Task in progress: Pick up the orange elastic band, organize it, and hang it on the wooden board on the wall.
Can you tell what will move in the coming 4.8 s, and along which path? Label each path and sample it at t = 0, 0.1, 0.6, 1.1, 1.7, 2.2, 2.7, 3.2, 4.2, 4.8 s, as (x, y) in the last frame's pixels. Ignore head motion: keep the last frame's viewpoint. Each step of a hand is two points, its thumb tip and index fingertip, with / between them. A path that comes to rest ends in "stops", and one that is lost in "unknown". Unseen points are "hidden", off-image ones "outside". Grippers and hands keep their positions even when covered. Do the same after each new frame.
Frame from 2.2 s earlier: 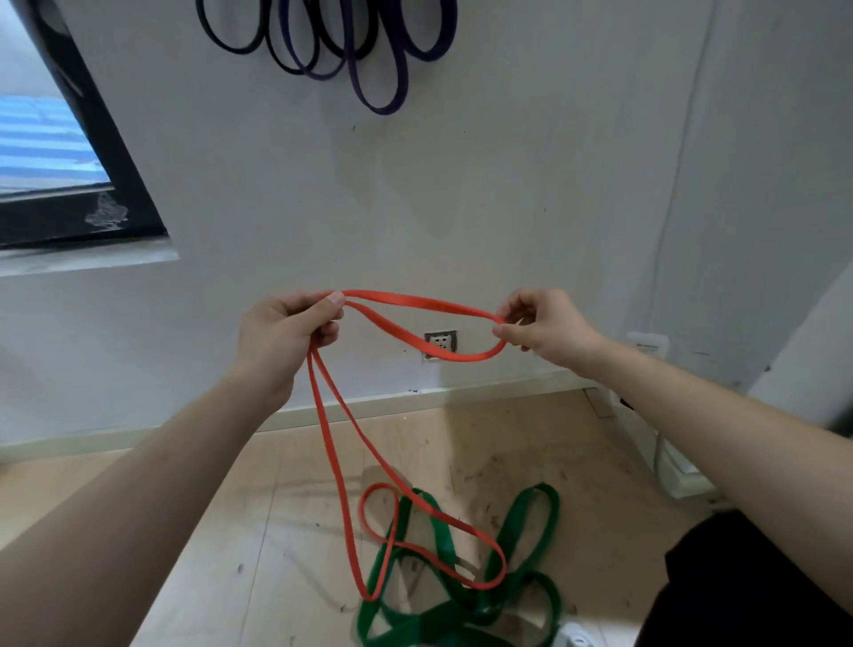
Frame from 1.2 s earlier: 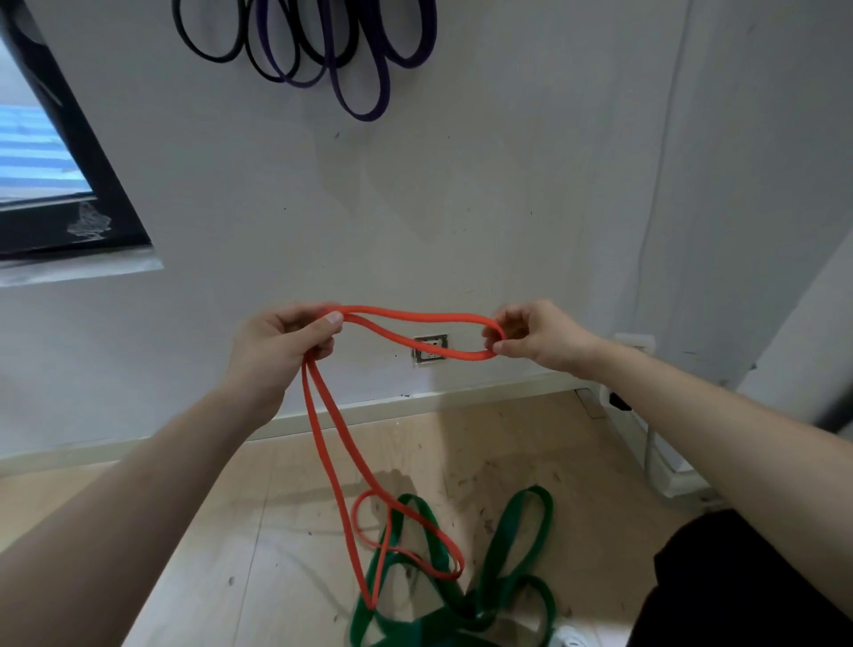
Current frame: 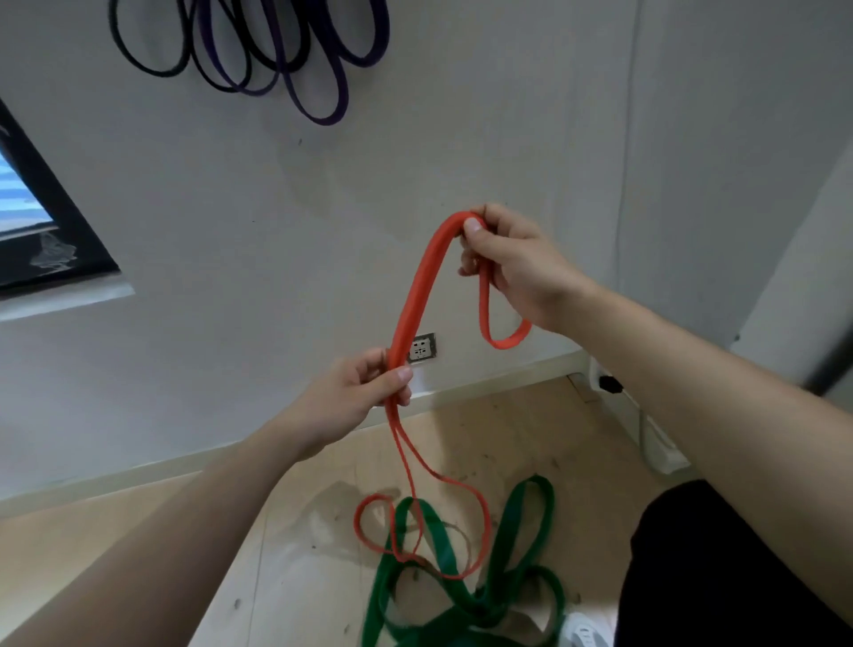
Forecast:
orange elastic band: (403, 340) (409, 339) (365, 383) (350, 379) (390, 253) (391, 292) (398, 277) (395, 311) (435, 368) (441, 375)
left hand: (406, 372)/(408, 379) (405, 371)/(407, 380) (378, 294)/(392, 294) (377, 332)/(382, 319) (349, 305)/(360, 299) (392, 304)/(396, 291) (380, 308)/(381, 290) (397, 319)/(394, 299) (471, 386)/(468, 371) (441, 427)/(435, 417)
right hand: (463, 228)/(457, 237) (494, 211)/(487, 218) (474, 367)/(473, 361) (404, 294)/(401, 297) (464, 264)/(460, 268) (405, 304)/(399, 298) (418, 304)/(416, 288) (398, 323)/(392, 317) (421, 287)/(409, 274) (518, 216)/(516, 211)

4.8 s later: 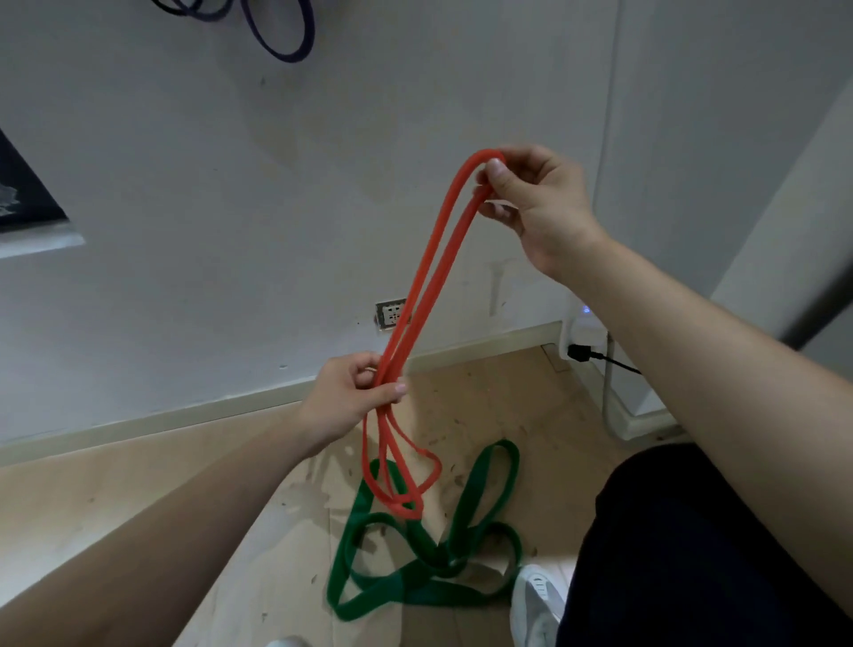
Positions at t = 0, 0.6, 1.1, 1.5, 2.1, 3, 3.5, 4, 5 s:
orange elastic band: (404, 336) (354, 304) (344, 303) (357, 283) (357, 221) outside outside outside outside
left hand: (404, 388)/(398, 378) (348, 318)/(346, 309) (347, 322)/(343, 311) (357, 329)/(361, 317) (332, 232)/(339, 234) outside outside outside (349, 310)/(357, 301)
right hand: (489, 172)/(487, 166) (484, 371)/(467, 357) (349, 322)/(351, 320) (382, 253)/(383, 262) (387, 264)/(382, 256) outside outside outside (438, 280)/(436, 278)

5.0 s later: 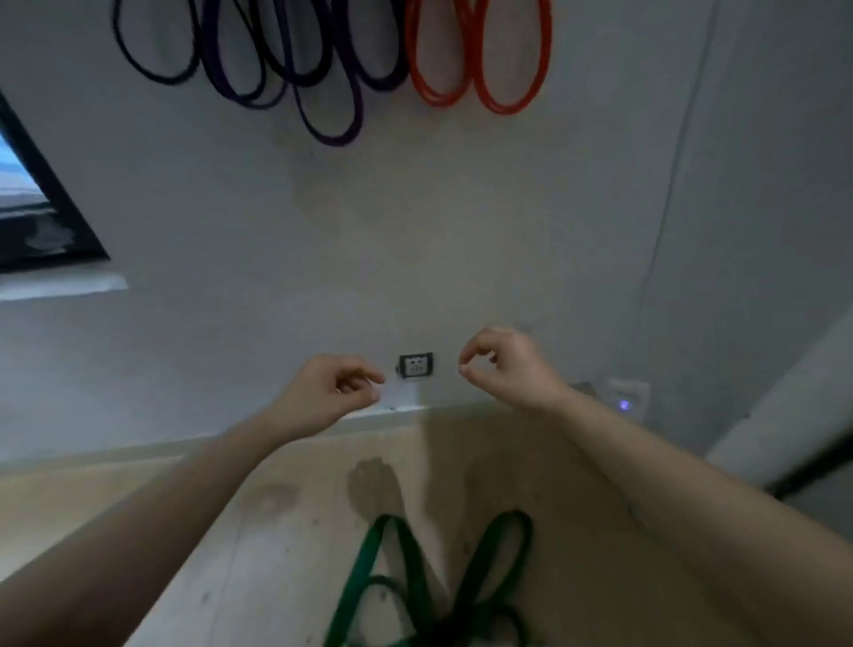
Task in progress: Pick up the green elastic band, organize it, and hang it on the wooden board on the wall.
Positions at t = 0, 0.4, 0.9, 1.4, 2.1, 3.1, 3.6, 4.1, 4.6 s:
green elastic band: (446, 619) (446, 619) (432, 644) (410, 577) (403, 581) (407, 481) (418, 539) (372, 533) (352, 518)
left hand: (372, 397)/(381, 389) (400, 594)/(407, 578) (354, 643)/(354, 622) outside (327, 595)/(321, 581) (299, 394)/(297, 363) (321, 432)/(329, 450) (326, 407)/(335, 394) (175, 337)/(199, 344)
right hand: (466, 370)/(464, 368) (467, 568)/(468, 562) (481, 644)/(451, 601) (486, 527)/(483, 518) (508, 560)/(504, 540) (357, 418)/(357, 413) (368, 455)/(382, 434) (329, 423)/(317, 415) (326, 466)/(340, 496)

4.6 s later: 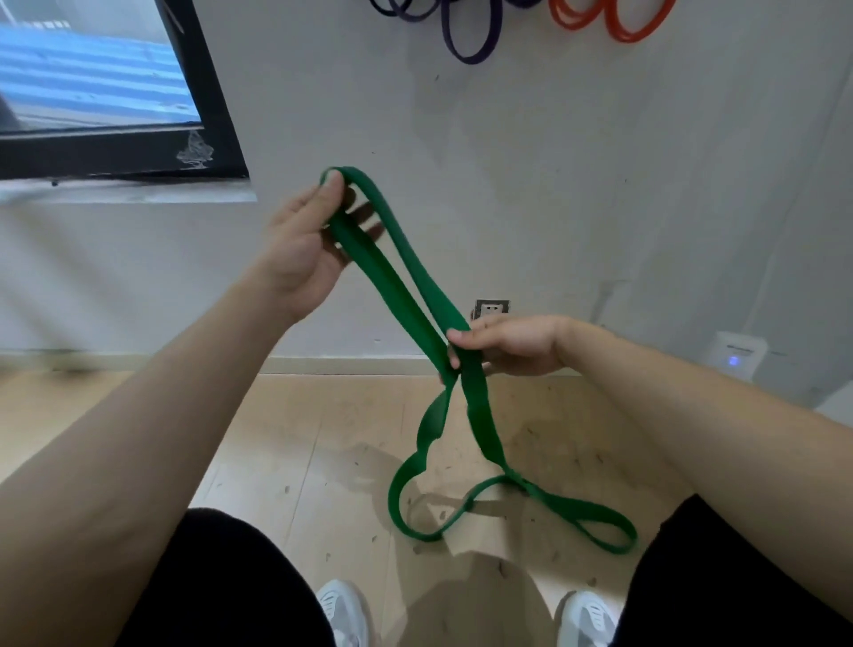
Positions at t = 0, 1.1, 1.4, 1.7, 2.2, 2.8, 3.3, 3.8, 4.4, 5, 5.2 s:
green elastic band: (471, 374) (505, 374) (500, 362) (496, 342) (525, 288) (511, 341) (498, 313) (486, 261) (470, 286) stops
left hand: (348, 189)/(365, 199) (492, 318)/(486, 299) (478, 281)/(478, 267) (411, 211)/(412, 200) (398, 289)/(395, 273) (494, 295)/(493, 275) (421, 222)/(426, 206) (452, 312)/(452, 281) (448, 267)/(455, 245) (405, 276)/(409, 265) (431, 329)/(432, 307)
right hand: (444, 336)/(452, 365) (494, 269)/(493, 290) (493, 276)/(472, 302) (479, 316)/(478, 353) (531, 218)/(504, 237) (504, 259)/(495, 296) (493, 300)/(482, 334) (509, 256)/(495, 287) (503, 270)/(462, 313) (513, 291)/(479, 308) (518, 270)/(487, 303)

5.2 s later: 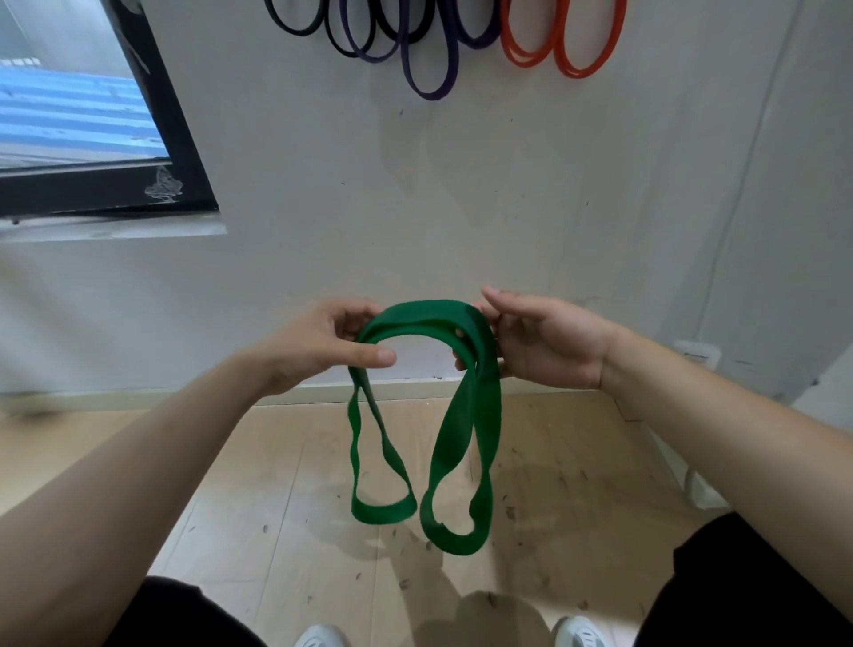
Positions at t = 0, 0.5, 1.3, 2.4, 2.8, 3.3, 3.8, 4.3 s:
green elastic band: (429, 315) (441, 320) (452, 325) (423, 308) (437, 325) (457, 326) (433, 352) (437, 383)
left hand: (397, 360)/(401, 336) (426, 327)/(431, 301) (433, 367)/(436, 353) (405, 306)/(403, 275) (413, 380)/(424, 349) (447, 332)/(451, 308) (423, 328)/(431, 298) (429, 330)/(435, 299)
right hand: (482, 296)/(453, 330) (477, 319)/(443, 360) (494, 282)/(449, 334) (469, 319)/(447, 365) (494, 300)/(482, 351) (500, 282)/(456, 325) (477, 340)/(459, 353) (425, 370)/(435, 302)

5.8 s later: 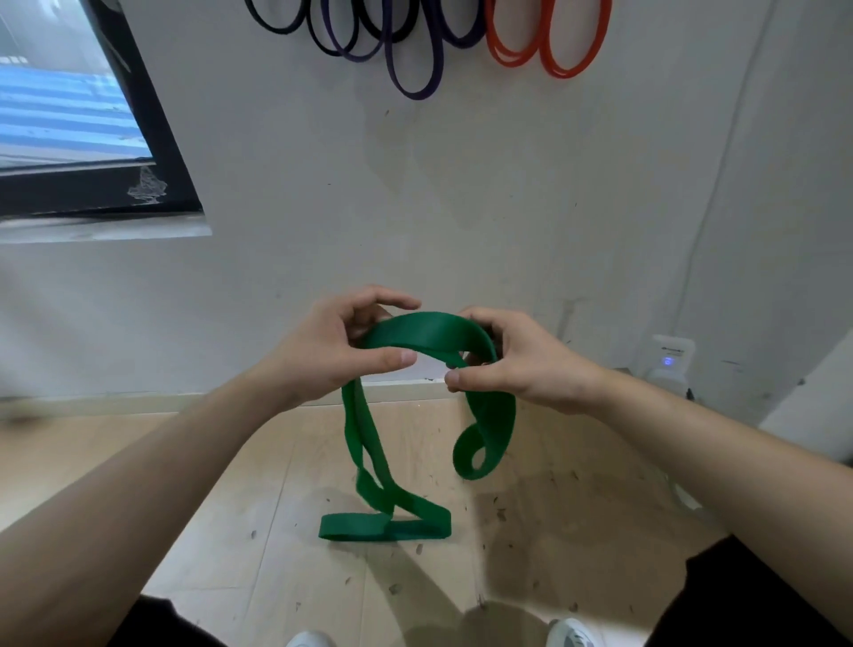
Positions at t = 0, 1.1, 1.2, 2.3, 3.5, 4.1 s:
green elastic band: (407, 331) (377, 358) (346, 370) (409, 384) (391, 438) (454, 393)
left hand: (414, 357)/(417, 310) (385, 311)/(378, 274) (377, 319)/(363, 277) (400, 336)/(400, 297) (421, 338)/(421, 306) (452, 380)/(450, 359)
right hand: (446, 374)/(439, 343) (433, 369)/(427, 373) (456, 353)/(446, 361) (502, 313)/(499, 329) (451, 368)/(444, 310) (473, 298)/(465, 274)

